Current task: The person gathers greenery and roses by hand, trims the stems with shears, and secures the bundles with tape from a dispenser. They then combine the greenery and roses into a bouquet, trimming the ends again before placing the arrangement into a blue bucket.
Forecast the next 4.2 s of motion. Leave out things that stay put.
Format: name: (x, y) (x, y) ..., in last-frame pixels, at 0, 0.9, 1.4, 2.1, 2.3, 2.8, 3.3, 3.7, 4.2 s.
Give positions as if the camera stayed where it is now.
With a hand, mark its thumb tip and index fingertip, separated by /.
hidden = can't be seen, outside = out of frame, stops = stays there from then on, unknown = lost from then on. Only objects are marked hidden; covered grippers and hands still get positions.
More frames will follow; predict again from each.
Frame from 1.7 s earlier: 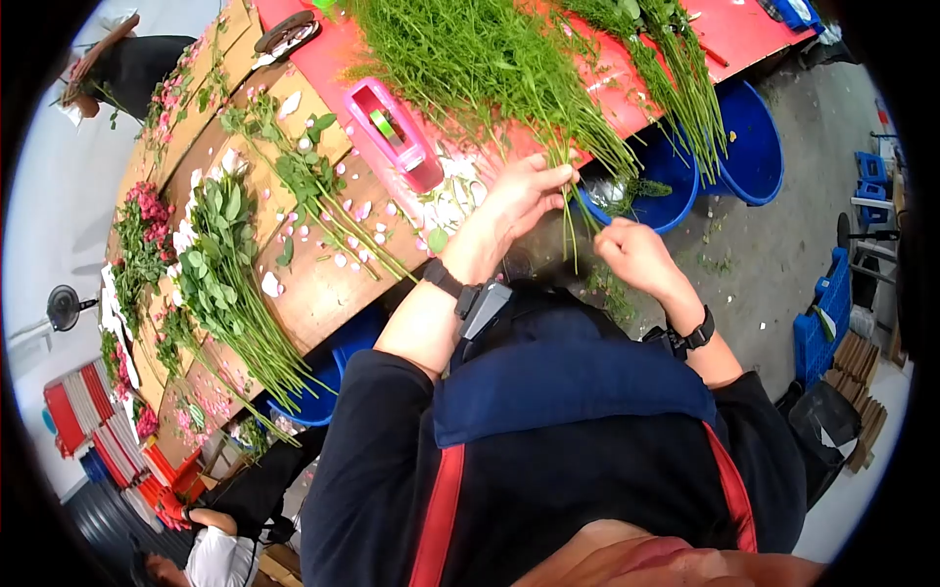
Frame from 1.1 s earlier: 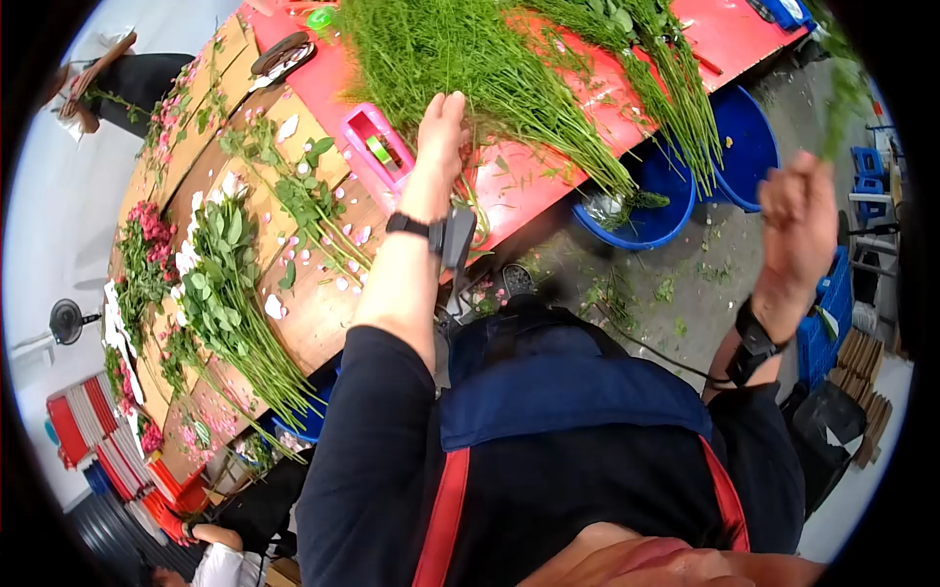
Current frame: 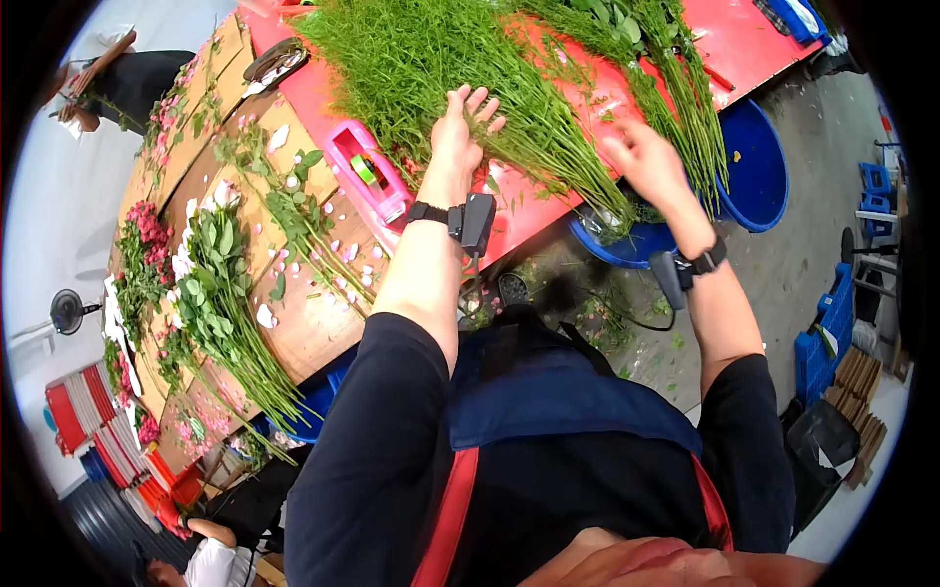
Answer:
bouquet of feathery greenery and roses: (455, 95) (411, 88) (305, 251) (202, 360) (188, 377) (176, 392) (168, 382) (198, 350) (203, 341)
pink spray rose stem: (301, 227) (301, 227) (301, 227) (301, 227) (301, 227) (301, 227) (301, 227) (299, 197) (283, 195)
left hand: (449, 92)/(469, 87) (491, 114)/(527, 94) (316, 308)/(340, 295) (195, 366)/(208, 353) (187, 371)/(201, 372) (168, 381)/(179, 373) (173, 375)/(182, 365) (203, 341)/(214, 324) (214, 338)/(225, 324)
right hand: (607, 140)/(619, 138) (699, 281)/(696, 261) (422, 356)/(423, 365) (289, 406)/(304, 410) (237, 412)/(244, 392) (332, 411)/(317, 369) (298, 298)/(313, 291) (315, 243)/(324, 247) (297, 245)/(307, 244)

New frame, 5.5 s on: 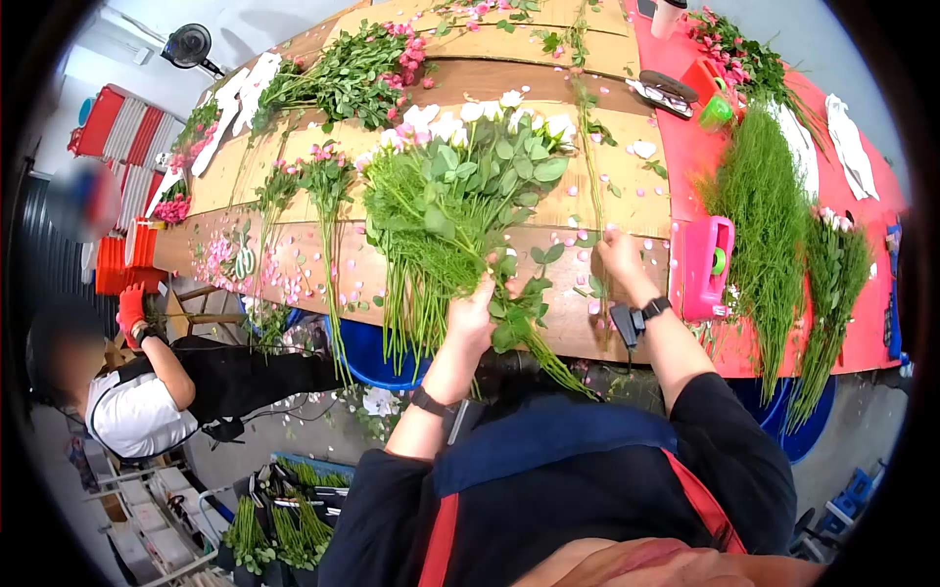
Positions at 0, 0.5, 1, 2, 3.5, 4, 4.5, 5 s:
bouquet of feathery greenery and roses: (455, 252) (453, 254) (436, 276) (330, 344) (284, 416) (281, 409) (281, 363) (292, 351)
long pink spray rose stem: (592, 169) (543, 198) (501, 216) (352, 265) hidden hidden hidden hidden
pink spray rose stem: hidden hidden (335, 234) (335, 234) (335, 234) (345, 246) (304, 278) (302, 321)
left hand: (489, 271)/(499, 260) (494, 273)/(505, 262) (486, 305)/(482, 284) (351, 367)/(361, 354) (298, 412)/(311, 407) (297, 409)/(306, 404) (294, 367)/(315, 361) (310, 369)/(318, 373)
right hand: (598, 241)/(607, 242) (597, 329)/(606, 325) (559, 367)/(566, 359) (464, 402)/(456, 392) (333, 324)/(342, 325) (319, 274)/(326, 280) (351, 373)/(352, 370) (362, 406)/(364, 402)

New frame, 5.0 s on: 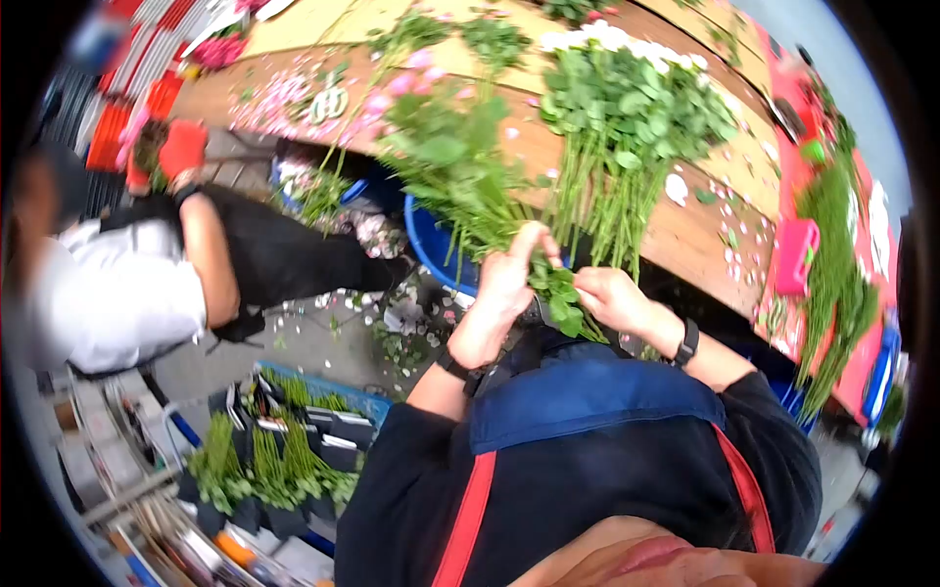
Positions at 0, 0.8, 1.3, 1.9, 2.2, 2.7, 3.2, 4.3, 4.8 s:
bouquet of feathery greenery and roses: (485, 198) (456, 209) (506, 171) (526, 179) (528, 197) (516, 206) (480, 221) (653, 207) (770, 277)
white rose stem: hidden (627, 116) (588, 108) (520, 157) hidden hidden hidden hidden hidden
white rose stem: hidden hidden hidden hidden hidden hidden (601, 132) (668, 183) (779, 262)
left hand: (538, 224)/(543, 234) (501, 221)/(512, 243) (552, 194)/(562, 206) (570, 213)/(575, 212) (561, 220)/(571, 227) (546, 221)/(557, 237) (512, 238)/(519, 242) (675, 240)/(678, 250) (772, 297)/(773, 301)
right hand: (575, 293)/(572, 289) (619, 131)/(620, 138) (635, 232)/(632, 218) (594, 251)/(593, 239) (660, 185)/(658, 184) (650, 159)/(651, 168) (604, 155)/(615, 157) (694, 291)/(691, 277) (782, 345)/(783, 332)

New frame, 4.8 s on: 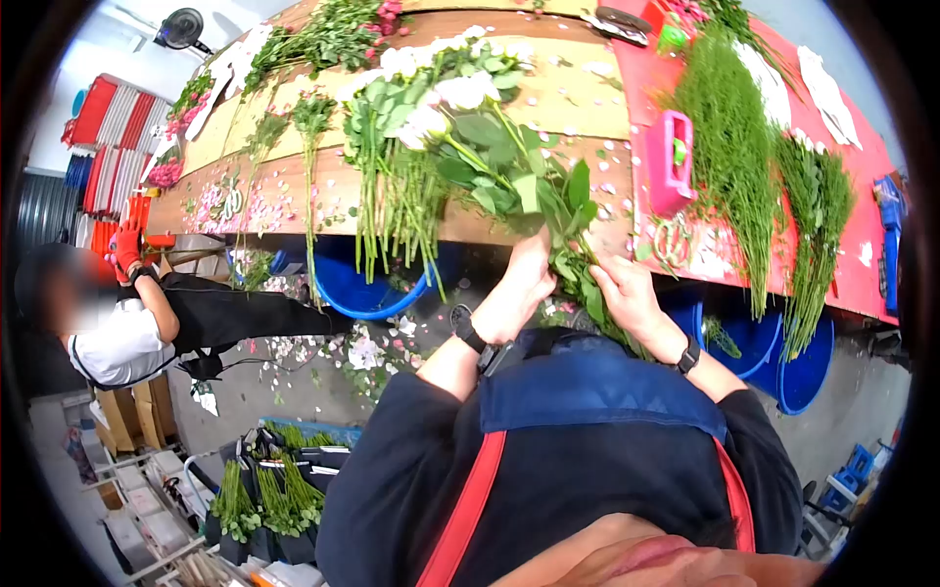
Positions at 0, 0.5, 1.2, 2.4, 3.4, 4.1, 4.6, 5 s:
bouquet of feathery greenery and roses: (529, 198) (592, 176) (572, 205) (613, 241) (638, 223) (630, 236) (644, 257) (702, 211)
left hand: (556, 219)/(570, 223) (653, 244)/(633, 240) (630, 221)/(615, 197) (666, 245)/(660, 234) (709, 230)/(695, 208) (711, 224)/(682, 234) (735, 264)/(710, 256) (785, 278)/(806, 258)
right hand: (596, 271)/(590, 254) (665, 259)/(666, 232) (771, 336)/(766, 302) (745, 208)/(753, 193) (707, 226)/(709, 228) (720, 270)/(707, 267) (715, 286)/(713, 274) (778, 327)/(794, 309)

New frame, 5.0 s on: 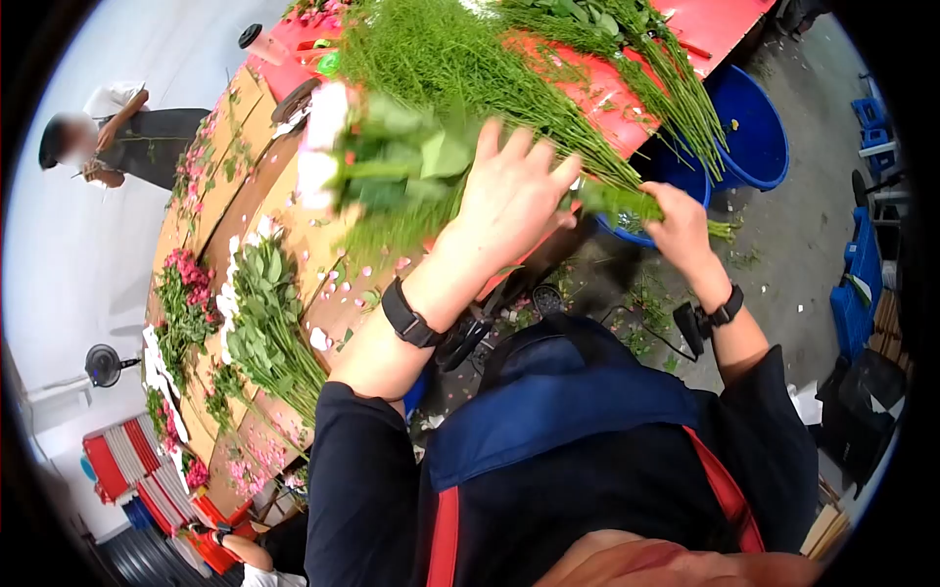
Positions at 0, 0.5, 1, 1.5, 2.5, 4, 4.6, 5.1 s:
bouquet of feathery greenery and roses: (492, 176) (600, 43) stops
bunch of feathery greenery: hidden (458, 129) (447, 145) (280, 212) (314, 300) (313, 290) (318, 271) (330, 304)
left hand: (569, 217)/(573, 162) (496, 240)/(496, 235) (482, 195)/(488, 198) (348, 280)/(348, 274) (327, 354)/(334, 357) (369, 288)/(367, 292) (364, 301)/(375, 309) (370, 320)/(397, 312)
right hand: (648, 219)/(647, 184) (542, 166)/(549, 166) (512, 229)/(504, 227) (370, 301)/(381, 303) (356, 330)/(355, 333) (387, 325)/(393, 336) (426, 214)/(382, 179) (394, 352)/(399, 363)

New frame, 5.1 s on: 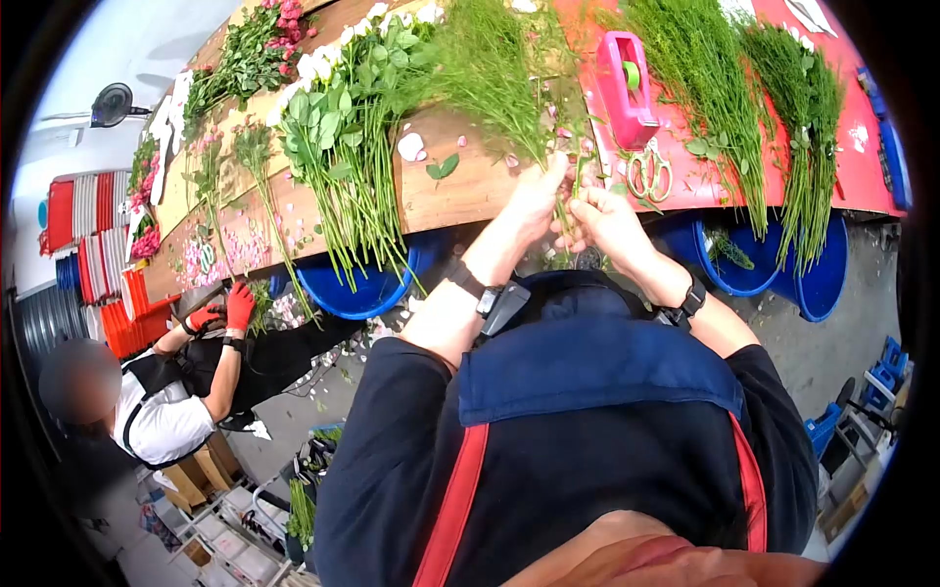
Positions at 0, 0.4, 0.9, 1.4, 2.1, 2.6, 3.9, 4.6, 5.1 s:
bunch of feathery greenery: (514, 110) (519, 85) (841, 185) (688, 87) (683, 120) (703, 146) (321, 196) (266, 265) (250, 324)
single feathery green stem: (500, 101) (500, 101) (500, 101) (500, 101) (500, 101) (500, 101) (500, 101) outside hidden
left hand: (557, 153)/(579, 166) (526, 59)/(541, 71) (524, 33)/(542, 45) (693, 90)/(703, 123) (706, 105)/(708, 116) (721, 149)/(724, 143) (315, 172)/(339, 182) (273, 248)/(293, 254) (266, 312)/(282, 323)
right hand: (572, 198)/(563, 213) (650, 218)/(655, 237) (814, 291)/(804, 290) (753, 185)/(745, 190) (847, 219)/(844, 216) (738, 267)/(736, 256) (486, 276)/(511, 284) (692, 107)/(702, 94) (316, 245)/(320, 237)

